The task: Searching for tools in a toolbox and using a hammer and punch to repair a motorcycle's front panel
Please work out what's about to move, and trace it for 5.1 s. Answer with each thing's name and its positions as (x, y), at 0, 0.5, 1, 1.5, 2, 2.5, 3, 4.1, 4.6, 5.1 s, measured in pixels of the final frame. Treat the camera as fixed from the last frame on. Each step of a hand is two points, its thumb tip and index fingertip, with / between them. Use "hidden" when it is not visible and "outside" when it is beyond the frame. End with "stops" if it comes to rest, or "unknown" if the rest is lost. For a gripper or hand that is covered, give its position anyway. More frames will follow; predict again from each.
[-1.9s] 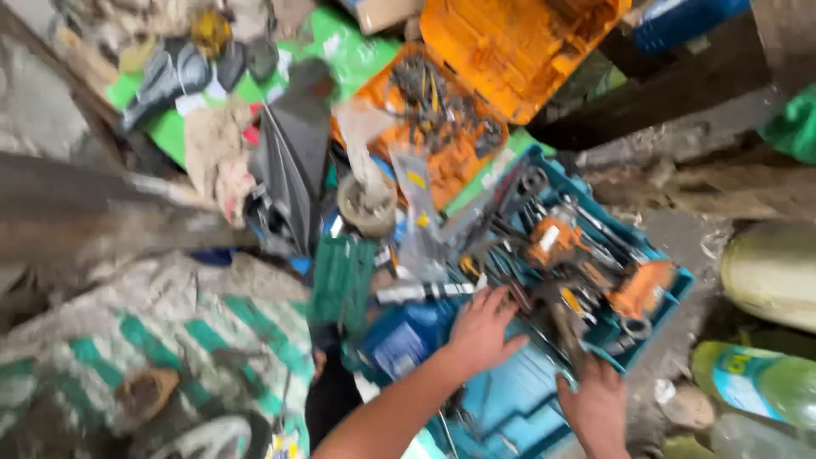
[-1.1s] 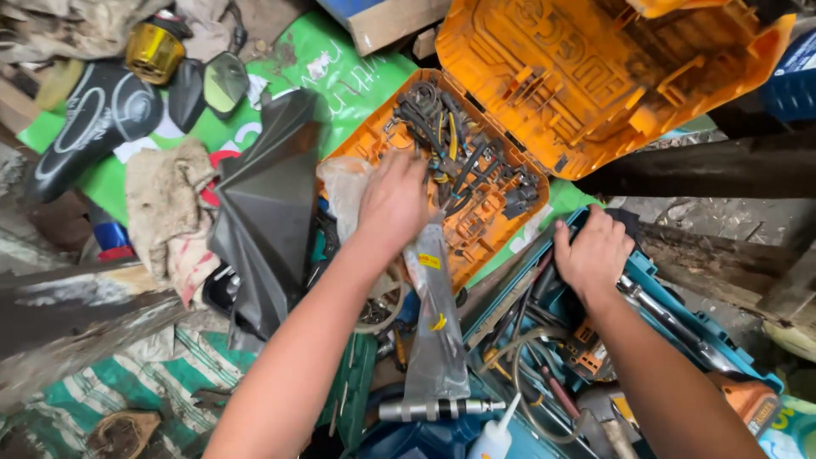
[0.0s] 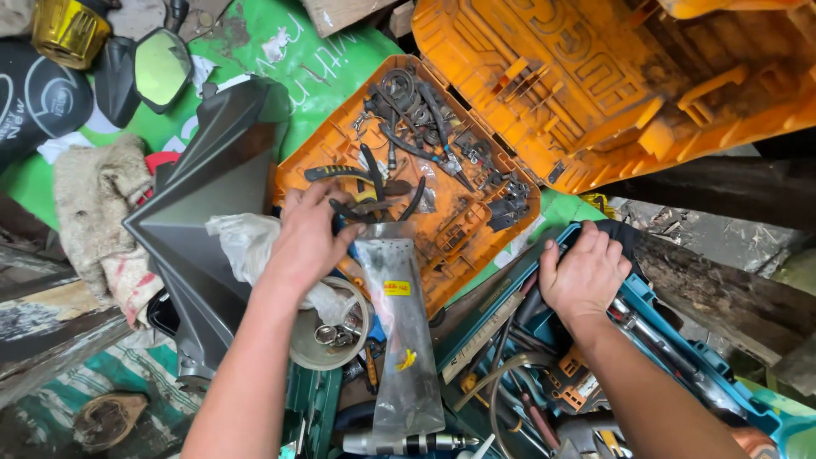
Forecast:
black-handled combination pliers: (357, 213) (357, 208) (356, 202) (356, 194) stops
yellow-and-black-handled pliers: (357, 186) hidden hidden hidden hidden (331, 185) stops
black-handled long-nose pliers: (433, 156) (433, 156) (433, 156) (434, 174) (436, 185) stops
crumpled white plastic bag: (258, 249) (256, 214) (291, 223) stops
left hand: (357, 228)/(350, 202) (357, 130)/(381, 114) (396, 112)/(439, 74) (382, 175)/(386, 168) (399, 120)/(401, 96) (380, 153)/(369, 154) (361, 136)/(375, 109) (370, 52)/(370, 51) (444, 139)/(439, 92) (390, 106)/(395, 97)

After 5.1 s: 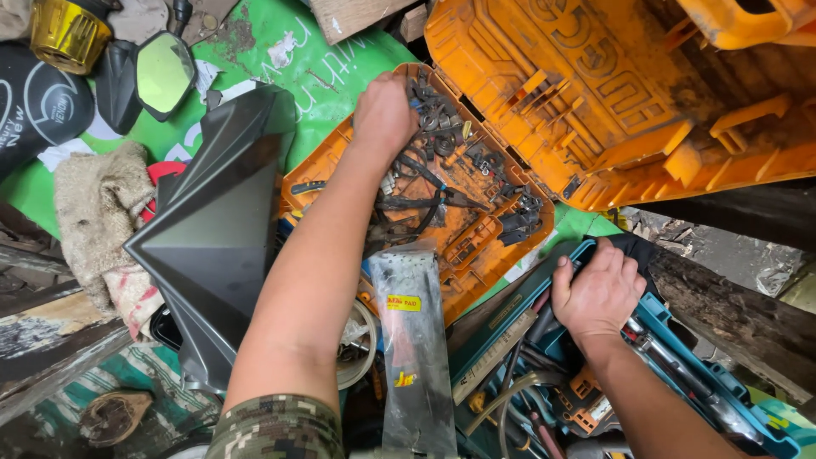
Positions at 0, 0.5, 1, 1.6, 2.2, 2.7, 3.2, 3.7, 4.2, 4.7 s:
left hand: (398, 113)/(404, 104) (446, 119)/(419, 83) (392, 122)/(404, 122) (437, 131)/(430, 119) (444, 126)/(436, 103) (448, 137)/(476, 134) (445, 194)/(451, 191) (524, 223)/(521, 185) (476, 178)/(484, 171) (530, 207)/(523, 200)

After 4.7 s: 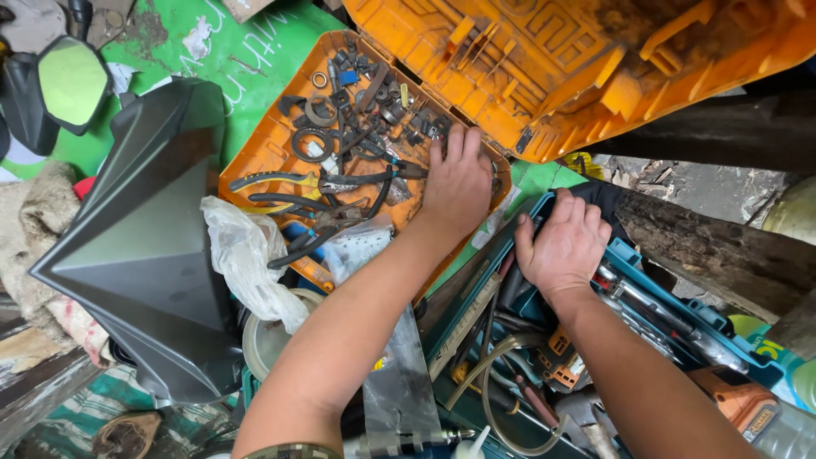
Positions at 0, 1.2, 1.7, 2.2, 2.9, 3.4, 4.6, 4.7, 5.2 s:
left hand: (484, 169)/(478, 163) (470, 177)/(483, 168) (468, 196)/(474, 191) (404, 149)/(419, 113) (475, 181)/(481, 163) (449, 167)/(465, 157) (446, 211)/(479, 184) (450, 217)/(471, 201) (442, 173)/(441, 147)

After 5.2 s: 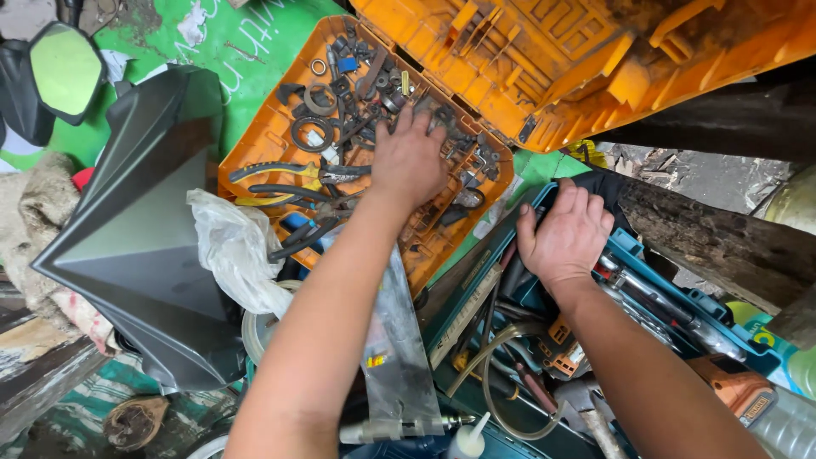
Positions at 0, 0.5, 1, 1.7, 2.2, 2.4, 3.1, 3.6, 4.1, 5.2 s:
left hand: (443, 164)/(441, 136) (478, 203)/(465, 168) (392, 111)/(394, 96) (414, 163)/(408, 128) (334, 88)/(340, 26) (290, 73)/(291, 56) (384, 98)/(362, 62) (382, 98)/(364, 46) (411, 107)/(382, 61) (366, 95)/(372, 74)

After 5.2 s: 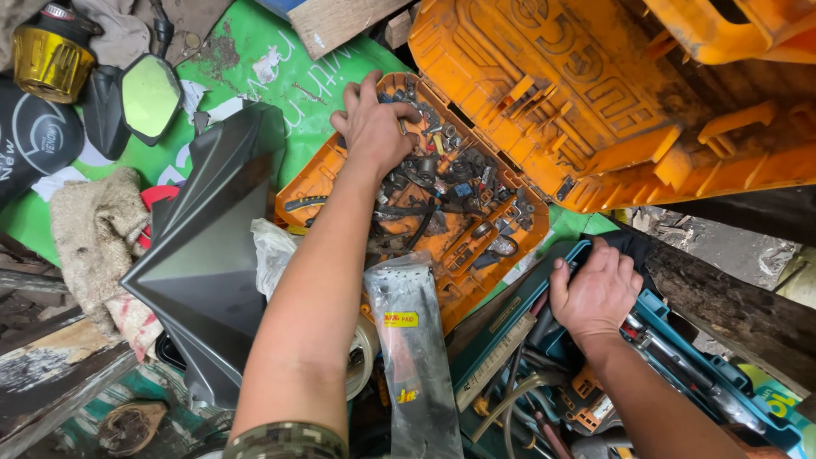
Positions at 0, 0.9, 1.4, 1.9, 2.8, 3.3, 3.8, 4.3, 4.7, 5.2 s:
left hand: (415, 143)/(423, 125) (389, 144)/(384, 118) (389, 142)/(383, 120) (387, 135)/(386, 117) (389, 139)/(378, 116) (423, 145)/(412, 140) (414, 137)/(411, 140) (433, 132)/(413, 104) (428, 126)/(405, 99) (411, 124)/(404, 98)

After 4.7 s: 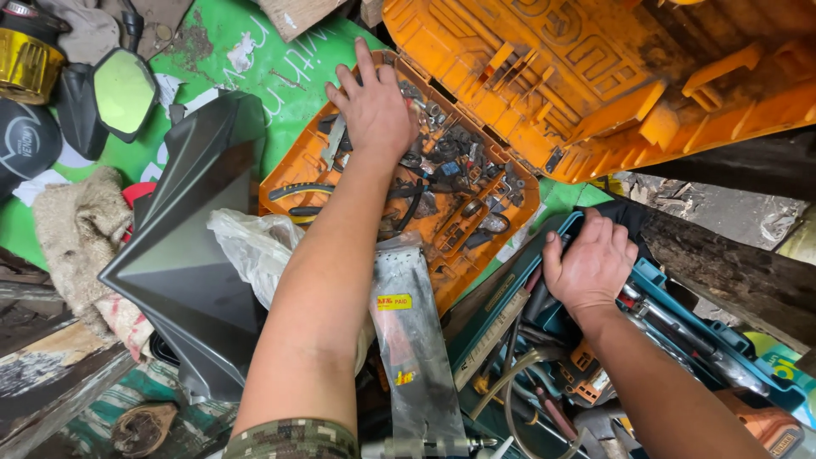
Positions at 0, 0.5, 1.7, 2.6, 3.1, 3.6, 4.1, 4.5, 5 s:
black-handled combination pliers: (361, 236) (361, 236) (361, 236) (361, 236) (366, 241) (370, 245) (315, 245) (302, 198) (272, 128)
crumpled white plastic bag: (254, 247) (254, 247) (254, 247) (254, 247) (254, 247) (232, 286) (178, 326) (155, 308) (161, 308)
left hand: (409, 106)/(384, 79) (392, 104)/(383, 78) (440, 120)/(389, 77) (421, 175)/(413, 144) (390, 196)/(358, 167) (391, 289)/(353, 227) (313, 286)/(281, 243) (301, 238)/(275, 200) (279, 175)/(261, 140)

